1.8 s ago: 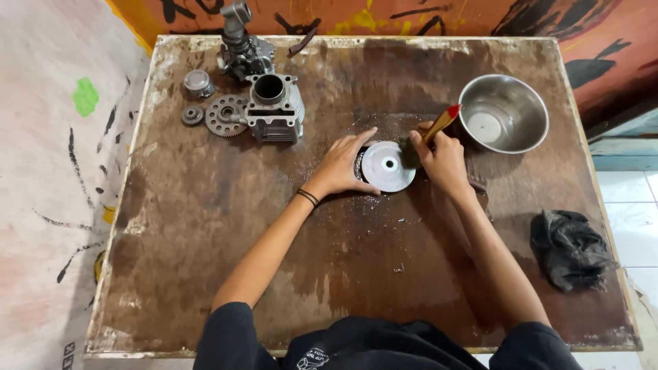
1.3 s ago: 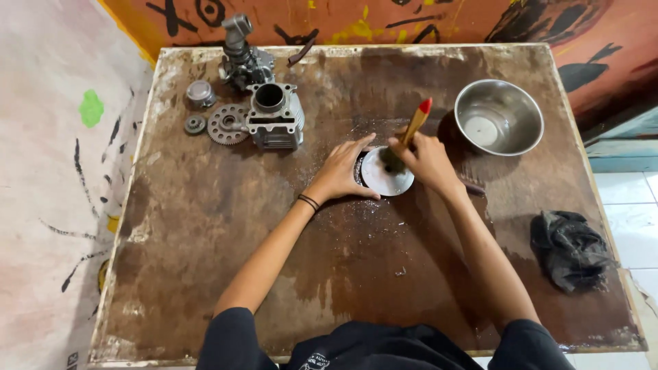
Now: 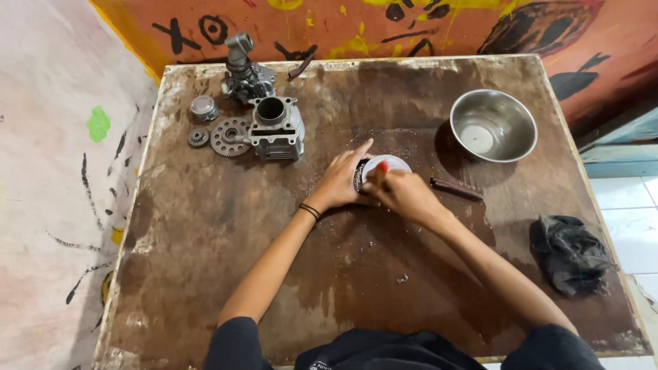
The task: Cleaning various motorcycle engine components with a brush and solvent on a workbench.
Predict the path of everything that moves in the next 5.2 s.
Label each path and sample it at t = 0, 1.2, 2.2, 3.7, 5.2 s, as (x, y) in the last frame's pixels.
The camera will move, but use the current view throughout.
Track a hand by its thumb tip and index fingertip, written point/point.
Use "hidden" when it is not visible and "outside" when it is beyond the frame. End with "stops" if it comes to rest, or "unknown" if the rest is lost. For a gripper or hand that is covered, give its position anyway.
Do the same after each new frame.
wooden paintbrush with red tip: (379, 179) (427, 161) (407, 178) (377, 198) (378, 147)
left hand: (376, 203)/(369, 136) (378, 207)/(374, 148) (379, 199)/(386, 137) (376, 195)/(381, 133) (383, 205)/(375, 131)
right hand: (367, 184)/(374, 178) (405, 167)/(404, 162) (394, 183)/(395, 172) (369, 195)/(369, 183) (370, 165)/(374, 154)

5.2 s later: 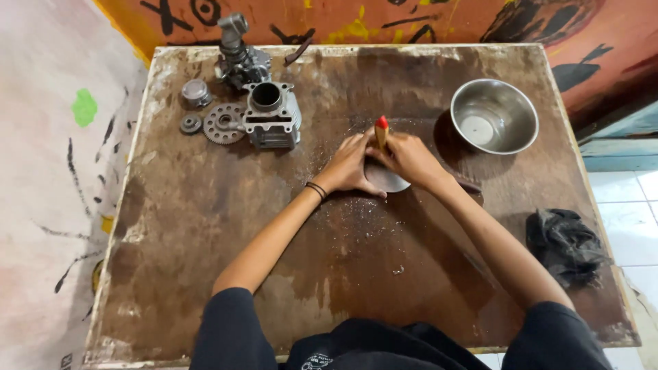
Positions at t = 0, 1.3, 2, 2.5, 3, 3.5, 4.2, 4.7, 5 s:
wooden paintbrush with red tip: (380, 140) (418, 154) (417, 165) (423, 143) (395, 127) (384, 140) (379, 146) (384, 139) (395, 134)
right hand: (372, 158)/(376, 147) (399, 158)/(401, 155) (404, 164)/(407, 160) (408, 146)/(417, 146) (385, 140)/(394, 136) (377, 154)/(380, 143) (377, 154)/(379, 144) (374, 158)/(383, 153) (382, 151)/(390, 145)

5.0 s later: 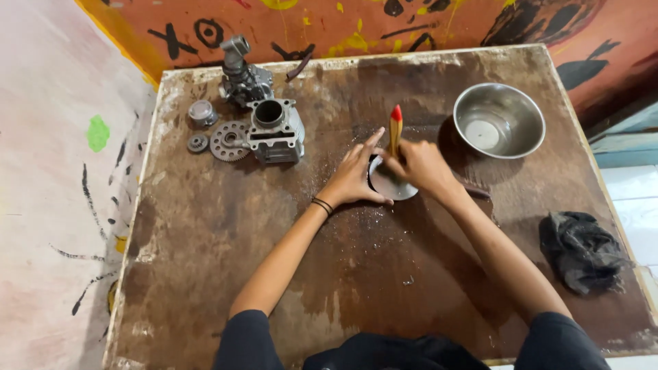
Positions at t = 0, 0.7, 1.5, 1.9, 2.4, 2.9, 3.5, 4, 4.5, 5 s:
wooden paintbrush with red tip: (395, 140) (393, 137) (401, 135) (399, 148) (416, 157) (415, 164) (420, 151) (422, 148) (412, 134) (391, 131)
left hand: (389, 205)/(380, 129) (391, 206)/(378, 129) (391, 204)/(379, 127) (385, 202)/(378, 132) (386, 203)/(380, 134) (384, 202)/(385, 143) (385, 203)/(382, 140) (384, 203)/(381, 140) (385, 201)/(381, 138) (388, 204)/(378, 132)
right hand: (382, 158)/(390, 151) (377, 153)/(388, 153) (381, 152)/(392, 153) (382, 165)/(390, 162) (399, 168)/(402, 164) (401, 168)/(404, 166) (406, 158)/(407, 156) (407, 149)/(416, 147) (398, 145)/(411, 145) (380, 150)/(388, 144)

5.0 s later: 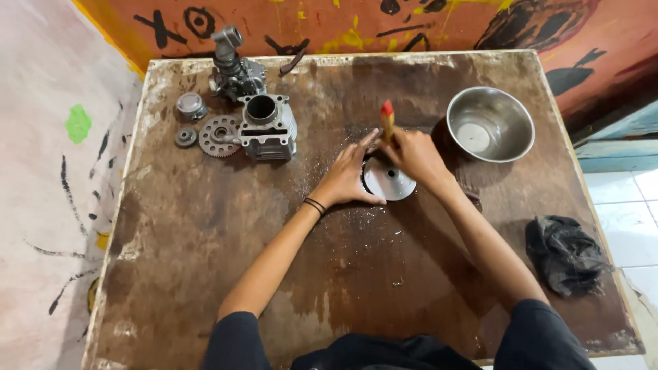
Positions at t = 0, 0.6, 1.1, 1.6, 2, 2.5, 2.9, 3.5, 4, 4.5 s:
wooden paintbrush with red tip: (388, 132) (376, 152) (400, 158) (405, 179) (390, 187) (402, 167) (401, 189) (388, 183) (393, 187) (412, 172)
right hand: (376, 150)/(383, 145) (370, 164)/(378, 156) (393, 166)/(395, 156) (392, 186)/(393, 176) (381, 189)/(387, 181) (390, 178)/(393, 170) (395, 191)/(394, 177) (378, 188)/(381, 177) (384, 187)/(386, 177) (394, 177)/(399, 170)

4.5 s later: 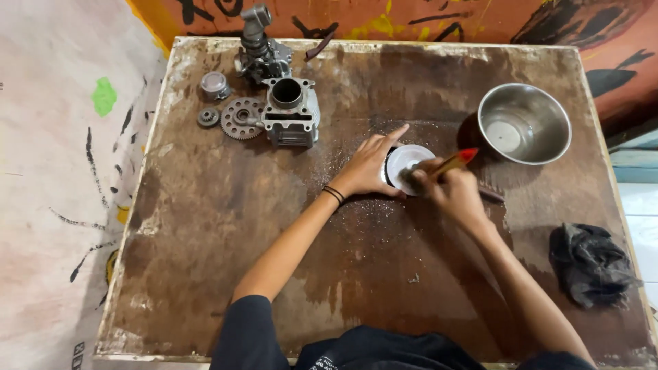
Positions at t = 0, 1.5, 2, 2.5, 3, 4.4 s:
wooden paintbrush with red tip: (439, 169) (421, 168) (435, 156) (449, 157) (457, 138) (407, 148)
right hand: (419, 172)/(425, 165) (407, 171)/(413, 165) (415, 166)/(422, 160) (429, 159)/(438, 157) (433, 146)/(443, 145) (399, 165)/(410, 158)

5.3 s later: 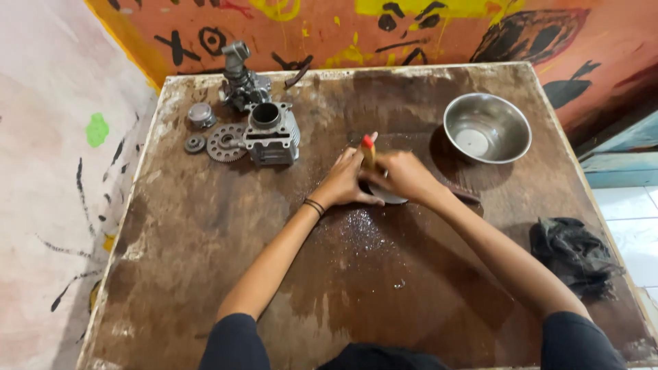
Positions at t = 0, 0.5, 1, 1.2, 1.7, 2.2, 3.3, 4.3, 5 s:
wooden paintbrush with red tip: (369, 158) (386, 157) (405, 165) (398, 180) (400, 189) (409, 187) (415, 169) (384, 188) (399, 174)
left hand: (378, 205)/(371, 135) (378, 205)/(373, 135) (378, 205)/(375, 139) (377, 203)/(377, 141) (379, 202)/(387, 164) (377, 201)/(387, 167) (378, 201)/(386, 156) (376, 202)/(377, 139) (377, 203)/(376, 140)
right hand: (365, 173)/(375, 168) (375, 171)/(388, 166) (389, 178)/(391, 169) (388, 188)/(389, 179) (392, 191)/(395, 184) (397, 187)/(398, 179) (396, 180)/(400, 171) (379, 189)/(382, 183) (391, 189)/(392, 178)

